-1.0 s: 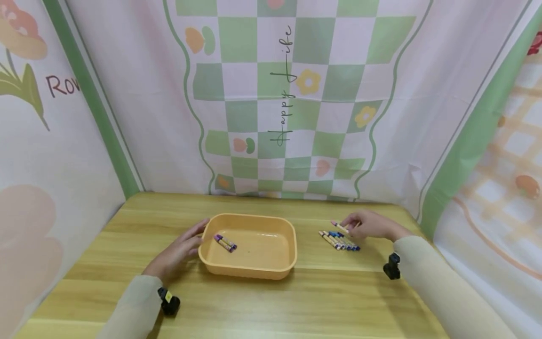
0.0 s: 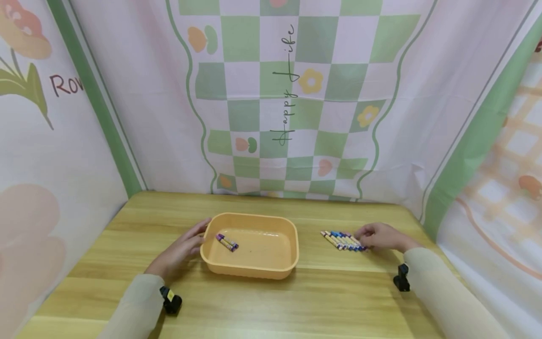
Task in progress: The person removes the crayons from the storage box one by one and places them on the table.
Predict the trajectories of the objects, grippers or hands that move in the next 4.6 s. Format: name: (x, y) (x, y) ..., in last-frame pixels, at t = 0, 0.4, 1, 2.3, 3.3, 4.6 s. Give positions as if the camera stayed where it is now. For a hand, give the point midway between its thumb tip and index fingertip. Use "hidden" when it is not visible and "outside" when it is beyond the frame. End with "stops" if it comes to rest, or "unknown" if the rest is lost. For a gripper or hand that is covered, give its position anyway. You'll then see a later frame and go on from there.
dark violet crayon: (229, 241) (229, 241) (229, 241) (229, 241) (231, 237) (327, 221)
right hand: (369, 240) (356, 227) (306, 213) (241, 239) (243, 238) (343, 223)

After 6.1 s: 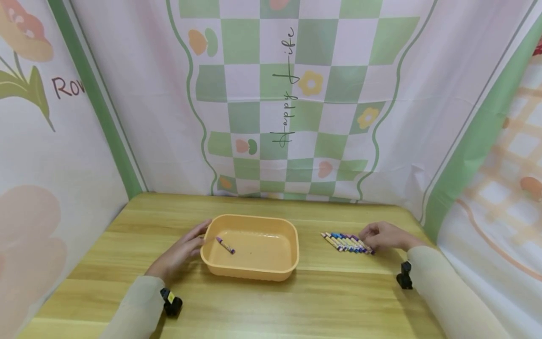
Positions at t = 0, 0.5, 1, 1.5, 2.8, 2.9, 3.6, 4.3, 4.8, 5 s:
magenta-purple crayon: (226, 246) (226, 246) (226, 246) (226, 246) (229, 240) (235, 236) (273, 222) (344, 228) (368, 241) (368, 242)
right hand: (375, 240) (344, 221) (291, 218) (251, 235) (244, 241) (248, 238) (291, 224) (359, 230) (382, 243) (384, 245)

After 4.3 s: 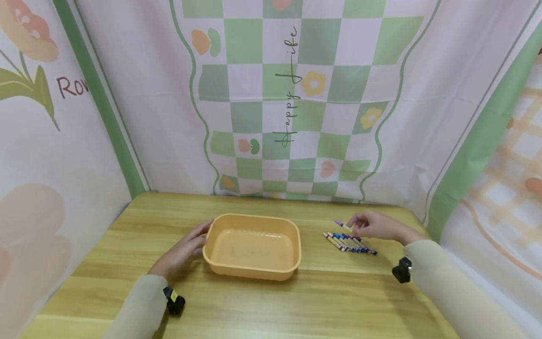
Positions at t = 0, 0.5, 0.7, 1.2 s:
magenta-purple crayon: (346, 228) (370, 242) stops
right hand: (362, 230) (384, 244) stops

